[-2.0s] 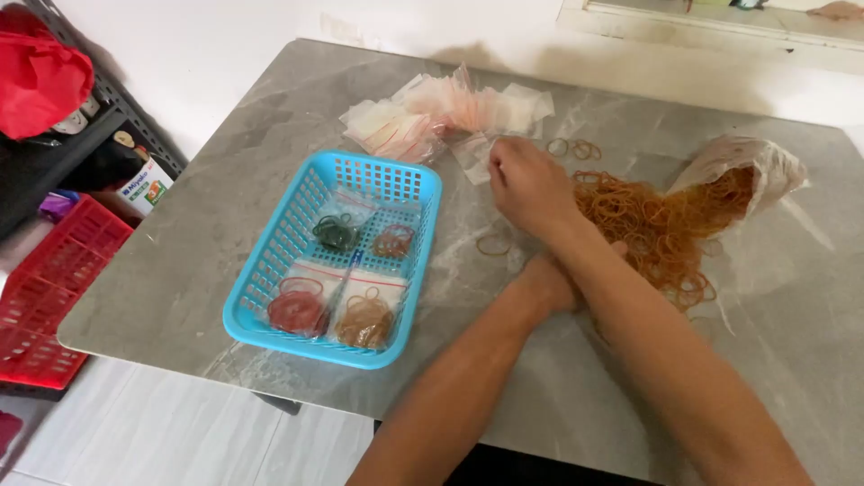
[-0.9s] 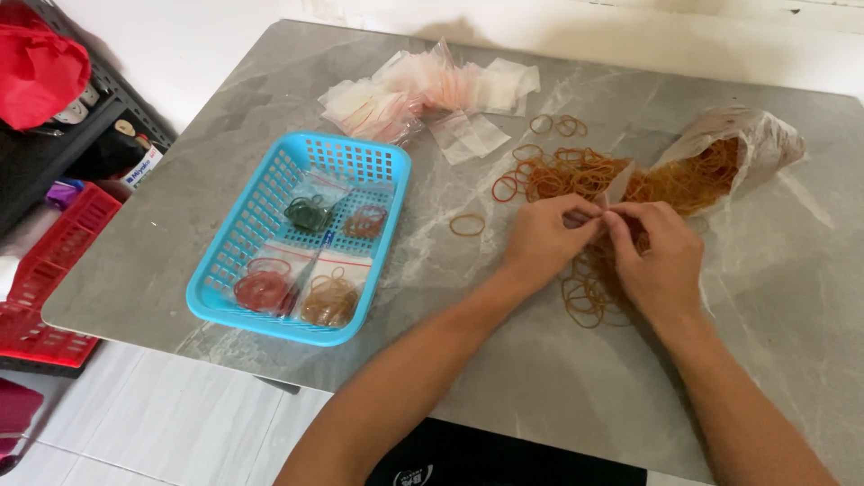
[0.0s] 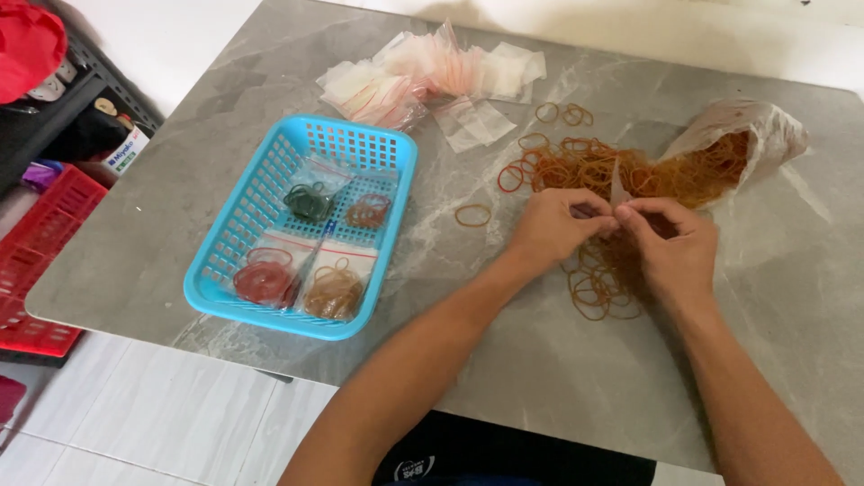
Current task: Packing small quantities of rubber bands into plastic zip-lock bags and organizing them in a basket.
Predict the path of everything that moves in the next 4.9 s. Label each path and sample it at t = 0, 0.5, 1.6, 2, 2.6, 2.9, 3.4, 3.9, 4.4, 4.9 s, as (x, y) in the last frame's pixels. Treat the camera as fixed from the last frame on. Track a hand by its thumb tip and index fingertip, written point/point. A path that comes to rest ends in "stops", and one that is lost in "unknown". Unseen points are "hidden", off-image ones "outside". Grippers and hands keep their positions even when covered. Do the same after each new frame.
small clear zip-lock bag: (618, 186) (635, 188) (628, 227) (621, 221) (593, 186) (596, 195) (605, 205) (625, 221) stops
amber rubber band: hidden hidden hidden hidden hidden (646, 226) (663, 217) (652, 210) hidden hidden
left hand: (618, 221)/(616, 222) (609, 218)/(615, 209) (638, 244)/(661, 190) (647, 243)/(653, 192) (620, 202)/(612, 159) (620, 210)/(616, 171) (624, 222)/(625, 182) (645, 238)/(648, 195) (638, 233)/(647, 200) (632, 232)/(643, 196)
right hand: (620, 208)/(624, 208) (629, 204)/(632, 203) (661, 222)/(649, 209) (650, 215)/(646, 202) (624, 239)/(621, 232) (649, 218)/(666, 228) (671, 209)/(687, 180) (659, 202)/(670, 204) (636, 231)/(610, 238) (638, 226)/(631, 224)

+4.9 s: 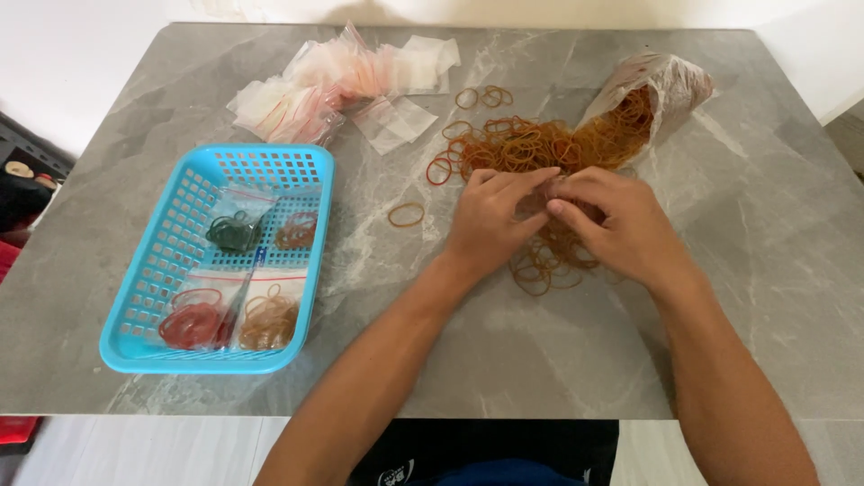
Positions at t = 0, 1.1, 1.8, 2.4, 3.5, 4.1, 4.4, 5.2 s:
small clear zip-lock bag: (537, 200) (498, 162) (506, 168) (538, 193) (538, 204) (550, 203) (547, 200) (547, 191)
amber rubber band: hidden hidden (531, 224) (560, 180) hidden hidden hidden hidden
left hand: (553, 205)/(554, 169) (534, 165)/(510, 133) (537, 172)/(518, 140) (558, 204)/(555, 162) (559, 207)/(563, 176) (559, 211)/(567, 180) (556, 208)/(565, 173) (559, 211)/(555, 170)
right hand: (552, 199)/(547, 199) (523, 238)/(518, 235) (538, 225)/(543, 219) (568, 179)/(566, 174) (557, 211)/(545, 210) (547, 210)/(556, 230) (546, 201)/(551, 221) (567, 181)/(559, 190)

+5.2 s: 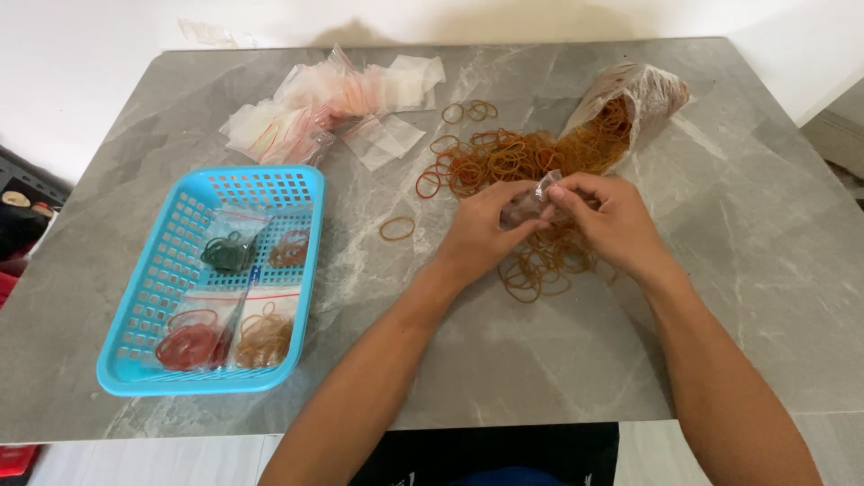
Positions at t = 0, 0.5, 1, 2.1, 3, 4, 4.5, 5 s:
small clear zip-lock bag: (531, 201) (529, 205) (540, 213) (526, 201) (541, 210) (510, 191) (515, 196) (538, 214)
amber rubber band: hidden hidden hidden hidden hidden hidden (596, 193) (563, 192)
left hand: (543, 220)/(537, 180) (542, 223)/(542, 185) (540, 227)/(552, 192) (542, 216)/(537, 184) (556, 232)/(545, 168) (530, 205)/(519, 162) (535, 209)/(528, 168) (549, 226)/(552, 184)
right hand: (549, 190)/(542, 200) (535, 201)/(517, 213) (532, 227)/(529, 227) (538, 208)/(539, 194) (557, 193)/(550, 189) (585, 223)/(587, 230) (599, 189)/(606, 172) (573, 182)/(580, 184)

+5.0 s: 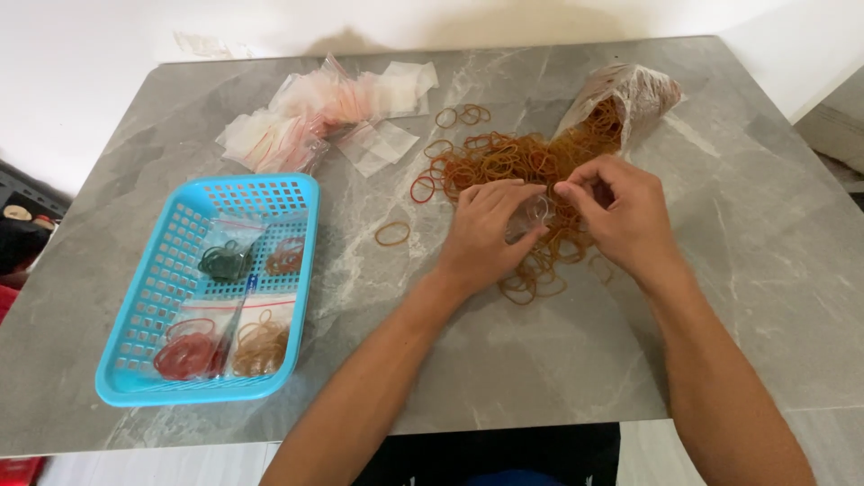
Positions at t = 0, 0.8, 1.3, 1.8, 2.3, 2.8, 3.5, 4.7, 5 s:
small clear zip-lock bag: (529, 216) (520, 230) (521, 215) (523, 213) (501, 191) (501, 191) (516, 196) (526, 207) (522, 206)
amber rubber band: hidden hidden hidden hidden hidden hidden hidden (572, 196) (545, 211)
left hand: (541, 228)/(542, 186) (541, 226)/(547, 195) (539, 225)/(542, 185) (544, 226)/(539, 183) (526, 198)/(511, 169) (528, 200)/(511, 167) (539, 212)/(523, 169) (544, 220)/(536, 175) (539, 218)/(533, 174)
right hand: (563, 184)/(570, 186) (520, 220)/(544, 249) (532, 215)/(526, 220) (538, 206)/(530, 220) (603, 175)/(600, 170) (591, 212)/(594, 215) (593, 219)/(598, 219) (570, 184)/(577, 172) (553, 208)/(553, 199)

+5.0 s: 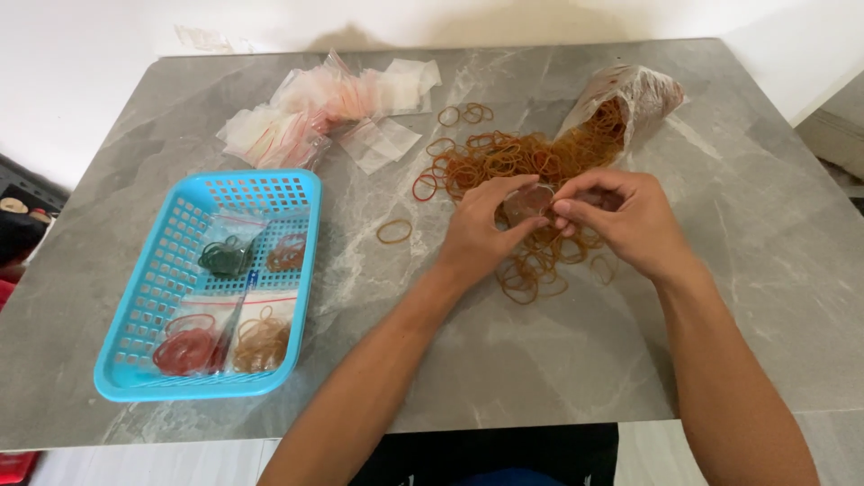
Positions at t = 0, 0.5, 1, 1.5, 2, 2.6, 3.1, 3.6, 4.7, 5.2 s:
small clear zip-lock bag: (527, 205) (534, 214) (531, 216) (527, 219) (503, 189) (497, 191) (499, 194) (504, 200) (522, 211) (519, 213)
left hand: (543, 217)/(538, 173) (547, 222)/(545, 182) (538, 220)/(551, 198) (540, 223)/(544, 188) (528, 196)/(515, 162) (489, 161)/(490, 155) (490, 164)/(500, 157) (496, 171)/(507, 160) (546, 231)/(539, 188) (544, 232)/(541, 196)
right hand: (557, 207)/(558, 198) (556, 200)/(560, 188) (529, 226)/(539, 245) (539, 219)/(534, 217) (574, 236)/(566, 223) (588, 229)/(584, 228) (555, 214)/(551, 205) (569, 198)/(572, 189) (549, 197)/(556, 188) (541, 222)/(535, 231)

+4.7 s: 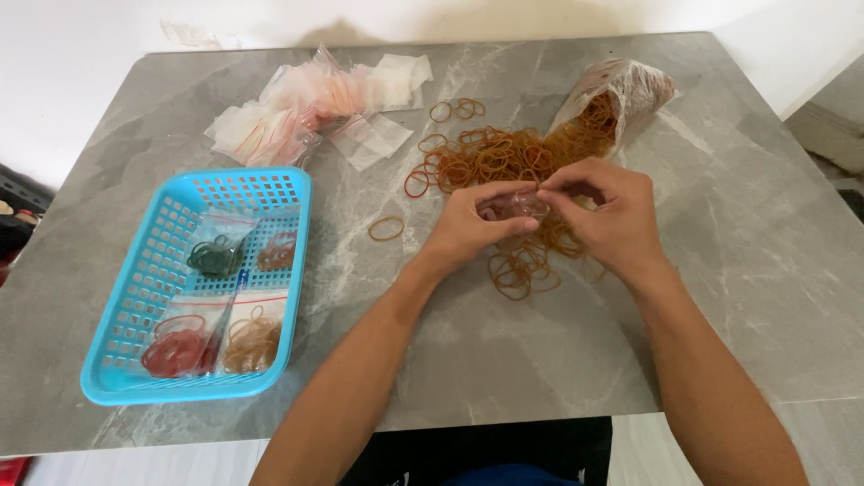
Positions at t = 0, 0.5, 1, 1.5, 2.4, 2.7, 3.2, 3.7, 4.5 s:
small clear zip-lock bag: (513, 207) (510, 208) (517, 214) (512, 199) (496, 191) (496, 190) (500, 195) (513, 202) (522, 217)
amber rubber band: hidden hidden hidden hidden hidden (537, 194) (559, 177) (540, 182) hidden
left hand: (536, 226)/(530, 183) (535, 227)/(531, 191) (545, 224)/(543, 191) (539, 210)/(531, 171) (529, 196)/(513, 165) (527, 194)/(512, 164) (530, 201)/(516, 169) (539, 218)/(531, 176) (535, 222)/(547, 177)
right hand: (539, 192)/(546, 182) (531, 218)/(526, 226) (531, 230)/(532, 212) (554, 184)/(537, 179) (535, 224)/(533, 220) (546, 197)/(544, 188) (562, 173)/(578, 163) (547, 178)/(546, 169) (513, 226)/(542, 258)

